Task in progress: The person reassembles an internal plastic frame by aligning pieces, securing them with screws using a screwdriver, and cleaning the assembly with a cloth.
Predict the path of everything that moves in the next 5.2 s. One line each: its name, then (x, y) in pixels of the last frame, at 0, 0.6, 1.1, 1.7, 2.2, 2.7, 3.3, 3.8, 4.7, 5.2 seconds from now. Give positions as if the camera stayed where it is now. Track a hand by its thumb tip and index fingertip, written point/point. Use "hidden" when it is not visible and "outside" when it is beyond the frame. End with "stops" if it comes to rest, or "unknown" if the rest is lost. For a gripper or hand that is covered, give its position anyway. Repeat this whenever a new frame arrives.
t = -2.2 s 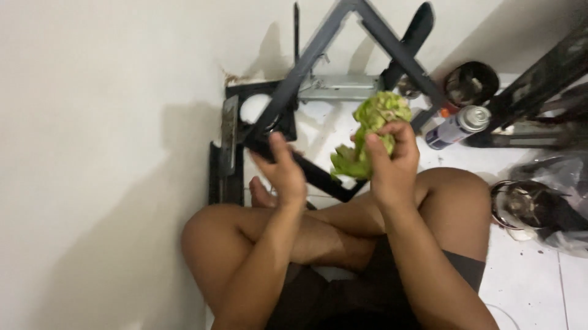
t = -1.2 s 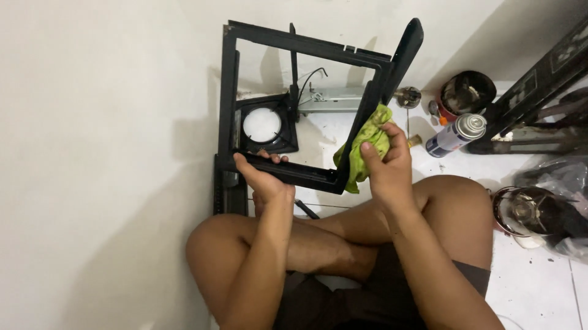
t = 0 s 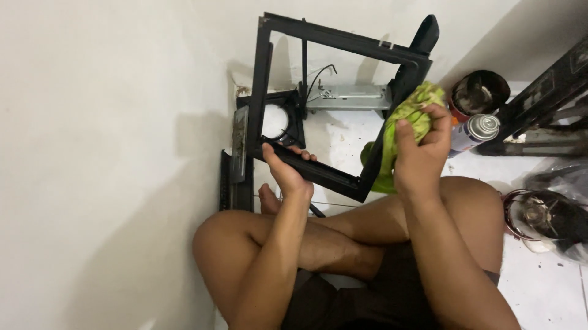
black rectangular stove frame: (317, 173) (317, 171) (296, 169) (307, 172) (311, 174) (318, 179) (316, 179) (308, 177) (299, 173) (291, 159)
green cleaning cloth: (406, 124) (427, 116) (514, 110) (538, 71) (541, 66) (442, 40) (481, 48) (501, 79) (349, 166) (345, 192)
left hand: (263, 142)/(282, 146) (271, 145)/(282, 143) (269, 146)/(266, 134) (286, 148)/(276, 133) (288, 151)/(279, 133) (301, 158)/(288, 137) (293, 153)/(289, 144) (275, 145)/(271, 140) (248, 149)/(264, 146) (253, 143)/(285, 136)
right hand: (397, 122)/(422, 110) (446, 104)/(466, 93) (580, 99)/(563, 82) (563, 81)/outside (543, 75)/(587, 50) (426, 67)/(435, 53) (512, 32)/(507, 22) (517, 65)/(563, 49) (388, 152)/(364, 142) (324, 231)/(317, 211)

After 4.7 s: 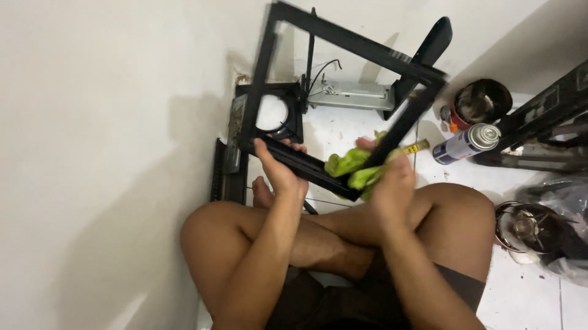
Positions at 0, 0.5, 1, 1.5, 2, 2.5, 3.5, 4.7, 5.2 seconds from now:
black rectangular stove frame: (305, 168) (298, 154) (309, 140) (329, 122) (341, 179) (354, 173) (314, 144) (330, 155) (306, 152)
green cleaning cloth: (360, 168) (350, 192) (358, 201) (347, 143) (349, 142) (378, 141) (392, 171) stops
blue and white gas canister: (466, 144) (466, 144) (466, 144) (466, 144) (466, 144) (466, 144) (471, 141) (348, 158) (338, 157)
left hand: (254, 139)/(271, 136) (261, 132)/(294, 129) (288, 121)/(295, 109) (315, 141)/(315, 123) (335, 150)/(330, 127) (349, 161)/(349, 138) (292, 135)/(320, 129) (354, 167)/(341, 144) (340, 157)/(338, 144)
right hand: (401, 157)/(376, 143) (325, 230)/(321, 210) (411, 176)/(388, 170) (337, 158)/(344, 137) (344, 141)/(365, 125) (410, 94)/(425, 73) (458, 134)/(506, 129) (346, 123)/(360, 110) (333, 135)/(350, 107)

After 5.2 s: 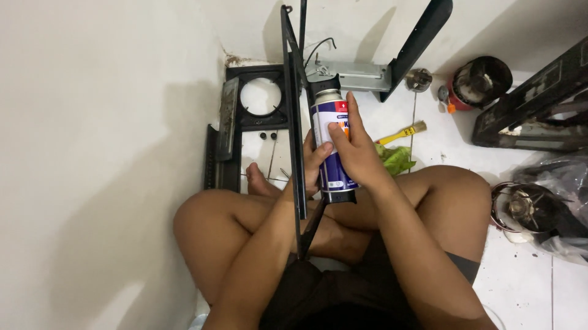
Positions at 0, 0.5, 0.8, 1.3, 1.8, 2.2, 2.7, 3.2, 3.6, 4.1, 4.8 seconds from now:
black rectangular stove frame: (301, 138) (312, 126) (323, 132) (308, 123) (297, 124) (293, 129) (274, 120) (286, 117) (290, 119) (287, 123) (282, 121)
blue and white gas canister: (334, 142) (335, 137) (398, 114) (482, 120) (473, 123) stops
left hand: (337, 142)/(335, 129) (323, 140)/(320, 118) (319, 125)/(310, 119) (315, 129)/(307, 117) (298, 130)/(294, 118) (293, 132)/(284, 124) (288, 123)/(270, 123) (301, 122)/(275, 112) (301, 132)/(278, 101) (283, 123)/(274, 108) (292, 126)/(270, 113)
right hand: (329, 120)/(346, 89) (322, 131)/(345, 105) (382, 114)/(408, 96) (475, 114)/(506, 106) (472, 114)/(528, 94) (375, 140)/(353, 134) (417, 121)/(386, 123) (393, 126)/(382, 130) (397, 123)/(387, 132) (401, 125)/(382, 128) (392, 129)/(375, 135)

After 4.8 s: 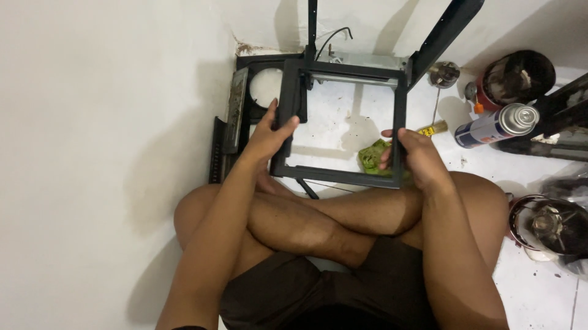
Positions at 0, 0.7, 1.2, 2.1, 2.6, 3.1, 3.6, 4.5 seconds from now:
black rectangular stove frame: (288, 112) (436, 32) (434, 32) (441, 1) outside outside outside outside
left hand: (297, 118)/(277, 103) (375, 62)/outside (385, 44)/(437, 11) (398, 25)/outside (390, 3)/outside (387, 2)/outside (383, 11)/outside (388, 13)/outside
right hand: (404, 128)/(386, 132) (396, 125)/(386, 130) (392, 120)/(382, 118) (381, 123)/(368, 125) (378, 123)/(364, 128) (373, 126)/(362, 129) (371, 128)/(359, 129) (369, 130)/(358, 131)

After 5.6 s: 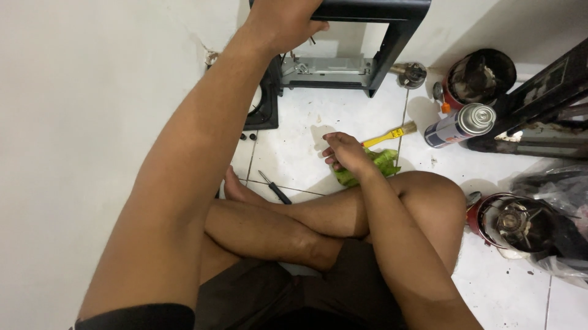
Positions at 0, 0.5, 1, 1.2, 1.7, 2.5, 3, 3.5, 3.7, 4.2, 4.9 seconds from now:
black rectangular stove frame: (349, 9) (352, 11) (269, 15) (216, 48) (223, 91) (219, 105) (219, 107) (235, 118) (239, 119) (251, 116) (260, 122)
green cleaning cloth: (379, 165) (379, 165) (379, 165) (379, 165) (379, 165) (379, 165) (379, 165) (341, 164) (308, 161) (160, 138) (5, 157)
left hand: (323, 25)/(320, 4) (329, 22)/(326, 3) (287, 14)/outside (255, 86)/(208, 64) (245, 118)/(219, 100) (235, 111)/(222, 111) (228, 113)/(227, 117) (216, 112)/(246, 115) (221, 115)/(255, 120) (235, 114)/(264, 121) (239, 116)/(269, 125)
right hand: (332, 137)/(323, 140) (330, 138)/(322, 141) (329, 140)/(330, 120) (342, 141)/(346, 103) (373, 124)/(368, 116) (370, 128)/(364, 115) (395, 117)/(386, 126) (358, 176)/(360, 161) (338, 156)/(346, 159) (307, 145)/(306, 146) (338, 112)/(322, 87)

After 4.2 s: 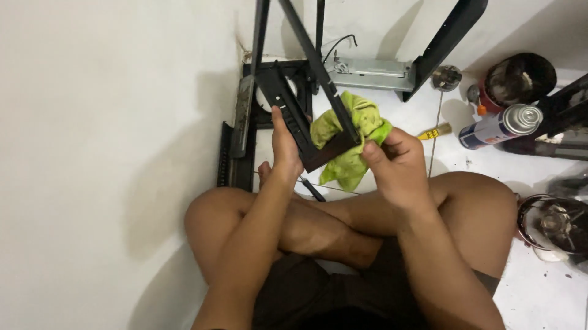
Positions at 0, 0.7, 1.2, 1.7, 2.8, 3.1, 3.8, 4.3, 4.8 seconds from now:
black rectangular stove frame: (287, 112) (297, 118) (298, 124) (302, 126) (324, 97) (325, 109) (449, 150) (443, 167) (449, 168)
green cleaning cloth: (354, 138) (365, 129) (354, 100) (368, 103) (306, 160) (288, 177) (345, 159) (343, 161) (345, 157)
left hand: (271, 109)/(298, 117) (277, 111)/(306, 121) (272, 115)/(297, 122) (280, 115)/(299, 122) (300, 107)/(326, 114) (259, 161)/(312, 113) (298, 125)/(329, 123) (326, 134)/(337, 125) (323, 129)/(334, 122)
right hand: (366, 144)/(361, 145) (410, 110)/(384, 84) (367, 99)/(377, 88) (399, 87)/(385, 74) (326, 177)/(319, 169) (285, 197)/(283, 183) (332, 161)/(348, 167) (336, 158)/(349, 165) (335, 159)/(348, 162)

